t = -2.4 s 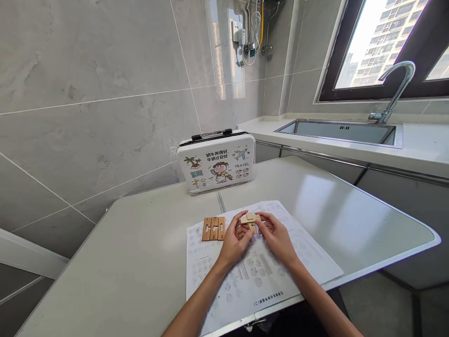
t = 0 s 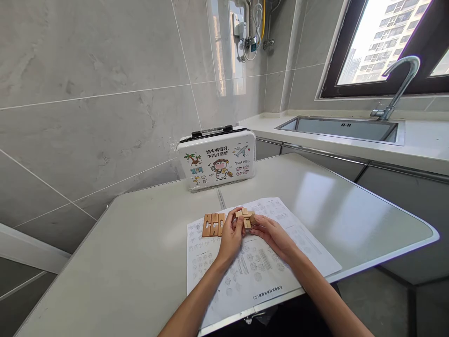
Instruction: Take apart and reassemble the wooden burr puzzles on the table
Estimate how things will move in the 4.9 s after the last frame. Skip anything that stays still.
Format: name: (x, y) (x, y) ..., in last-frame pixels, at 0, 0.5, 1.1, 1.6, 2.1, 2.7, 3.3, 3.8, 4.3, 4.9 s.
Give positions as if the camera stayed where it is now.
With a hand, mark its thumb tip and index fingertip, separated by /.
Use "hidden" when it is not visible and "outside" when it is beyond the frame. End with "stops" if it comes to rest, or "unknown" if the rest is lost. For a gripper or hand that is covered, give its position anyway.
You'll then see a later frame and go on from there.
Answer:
chunky wooden burr puzzle marked 2: (246, 217) (250, 219) (248, 219) (250, 217) (258, 209) (264, 200) (267, 198) stops
flat notched wooden piece: (214, 225) (214, 225) (214, 225) (214, 225) (214, 225) (214, 225) (214, 225) (214, 225) (218, 222) (220, 214)
flat wooden piece with closed slot: (221, 224) (221, 224) (221, 224) (221, 224) (221, 224) (221, 224) (221, 224) (226, 224) (229, 216) (230, 205)
left hand: (244, 215)/(244, 209) (258, 227)/(249, 209) (255, 225)/(248, 210) (255, 226)/(247, 207) (254, 227)/(246, 210) (248, 230)/(250, 216) (220, 238)/(217, 210) (223, 237)/(219, 213) (216, 226)/(215, 224) (218, 217)/(218, 232)
right hand: (255, 216)/(246, 219) (258, 213)/(251, 220) (255, 215)/(256, 228) (257, 212)/(257, 230) (260, 210)/(259, 221) (264, 200)/(265, 202) (241, 212)/(246, 216) (228, 238)/(222, 211) (229, 224)/(229, 206) (234, 208)/(230, 202)

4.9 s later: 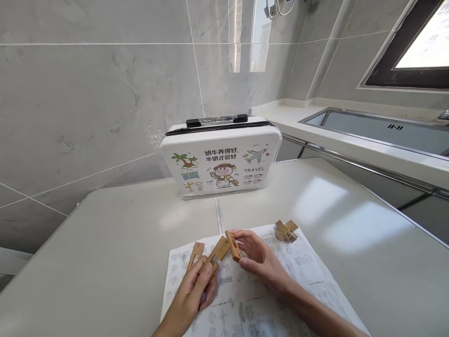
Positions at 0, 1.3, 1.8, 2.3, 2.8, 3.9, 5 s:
flat notched wooden piece: (217, 255) (223, 271) (223, 272) (223, 270) (223, 272) (225, 275) (225, 281)
flat wooden piece with closed slot: (233, 246) (237, 257) (239, 259) (237, 257) (240, 258) (241, 262) (241, 274)
left hand: (213, 264)/(211, 285) (217, 267)/(216, 291) (217, 267)/(217, 289) (217, 267)/(216, 289) (218, 268)/(221, 290) (220, 272)/(218, 292) (220, 277)/(216, 294)
right hand: (240, 261)/(233, 238) (250, 284)/(230, 244) (252, 286)/(229, 246) (250, 283)/(228, 240) (255, 280)/(228, 239) (258, 293)/(229, 239) (263, 321)/(228, 249)

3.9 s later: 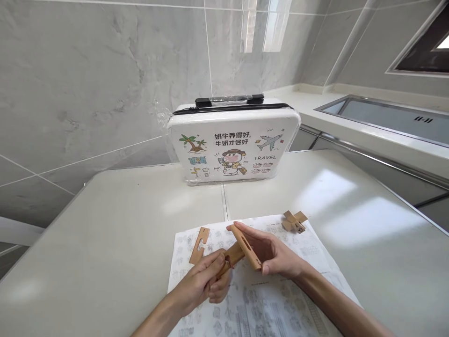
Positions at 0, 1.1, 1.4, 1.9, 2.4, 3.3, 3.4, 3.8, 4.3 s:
flat wooden piece with closed slot: (246, 247) (246, 259) (245, 258) (244, 256) (238, 262) (238, 258) (238, 258) (240, 260) (236, 263)
right hand: (265, 278)/(234, 225) (269, 304)/(234, 234) (266, 302)/(233, 233) (263, 295)/(233, 229) (251, 298)/(230, 233) (250, 294)/(229, 236) (250, 293)/(230, 236) (251, 294)/(231, 237) (244, 303)/(226, 238)

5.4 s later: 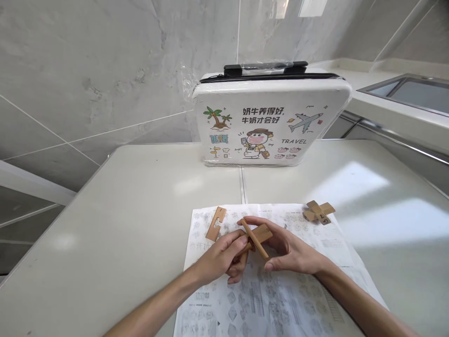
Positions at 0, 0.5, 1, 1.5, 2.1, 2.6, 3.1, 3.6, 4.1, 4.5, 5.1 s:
flat wooden piece with C-shaped notch: (216, 224) (216, 224) (216, 224) (219, 218) (238, 245) (236, 247) (244, 243) (265, 210) (256, 217) (253, 220) (251, 222)
flat notched wooden piece: (253, 240) (253, 242) (248, 236) (209, 206) (229, 215) (228, 212) (222, 207) (228, 210) (238, 218) (240, 222) (242, 227)
flat wooden piece with closed slot: (255, 240) (257, 241) (250, 233) (209, 201) (231, 211) (228, 208) (223, 203) (229, 206) (238, 213) (240, 216) (241, 217)
left hand: (250, 235)/(254, 250) (249, 239)/(249, 255) (244, 234)/(248, 249) (207, 205)/(208, 227) (227, 214)/(228, 234) (225, 213)/(233, 225) (218, 209)/(229, 213) (224, 213)/(235, 214) (234, 220)/(244, 231) (238, 221)/(248, 236) (238, 223)/(244, 243)
right hand: (265, 271)/(245, 219) (267, 274)/(247, 220) (269, 272)/(247, 213) (263, 260)/(247, 214) (247, 246)/(236, 229) (247, 250)/(235, 237) (253, 240)/(256, 241) (270, 211)/(263, 219) (267, 222)/(259, 221) (266, 226)/(262, 223) (266, 226)/(263, 223)

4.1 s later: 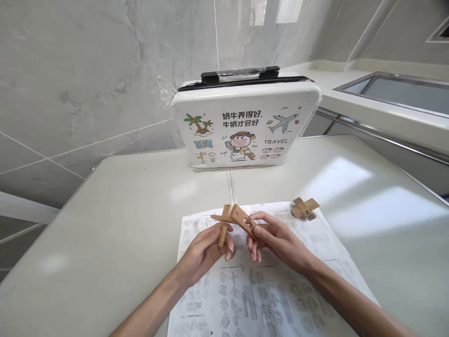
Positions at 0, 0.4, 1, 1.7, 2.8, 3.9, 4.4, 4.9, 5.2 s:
flat wooden piece with C-shaped notch: (243, 221) (240, 225) (239, 227) (234, 238) (277, 194) (283, 189) stops
flat notched wooden piece: (224, 225) (227, 228) (229, 233) (236, 246) (276, 194) (283, 189) stops
flat wooden piece with closed slot: (224, 219) (226, 222) (227, 223) (241, 239) (276, 194) (283, 189) stops
left hand: (221, 227)/(231, 237) (225, 227)/(236, 242) (225, 229)/(232, 249) (240, 267)/(239, 278) (223, 236)/(227, 245) (173, 201)/(165, 212) (174, 193)/(173, 203) (174, 197)/(171, 207) (178, 196)/(175, 206)
right hand: (253, 226)/(246, 225) (252, 231)/(249, 227) (251, 230)/(250, 227) (246, 238)/(247, 244) (273, 199)/(273, 201) (253, 230)/(250, 231) (248, 232)/(250, 235) (243, 236)/(247, 241) (241, 236)/(246, 241)

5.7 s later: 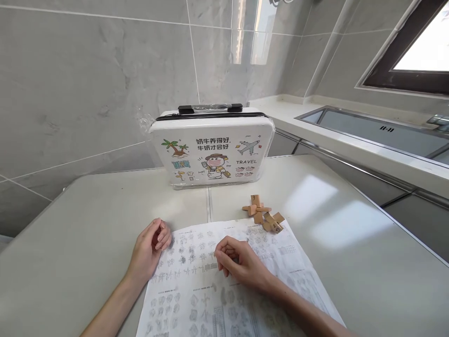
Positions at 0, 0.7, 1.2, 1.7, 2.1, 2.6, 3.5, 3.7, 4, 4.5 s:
chunky wooden burr puzzle marked 2: (273, 223) (273, 223) (273, 223) (273, 223) (273, 223) (275, 211) (276, 212) (261, 227) (235, 272) (217, 284)
left hand: (162, 219)/(161, 233) (177, 226)/(173, 242) (191, 250)/(190, 256) (193, 248)/(185, 261) (193, 248)/(185, 261) (193, 247)/(186, 259) (194, 248)/(187, 260) (195, 249)/(188, 260) (212, 290)/(213, 251) (223, 318)/(221, 265)
right hand: (213, 253)/(219, 261) (217, 256)/(224, 266) (220, 249)/(224, 257) (221, 236)/(229, 244) (245, 223)/(256, 240) (276, 206)/(277, 228) (269, 215)/(273, 235) (252, 240)/(261, 258) (239, 296)/(254, 310) (227, 276)/(233, 322)

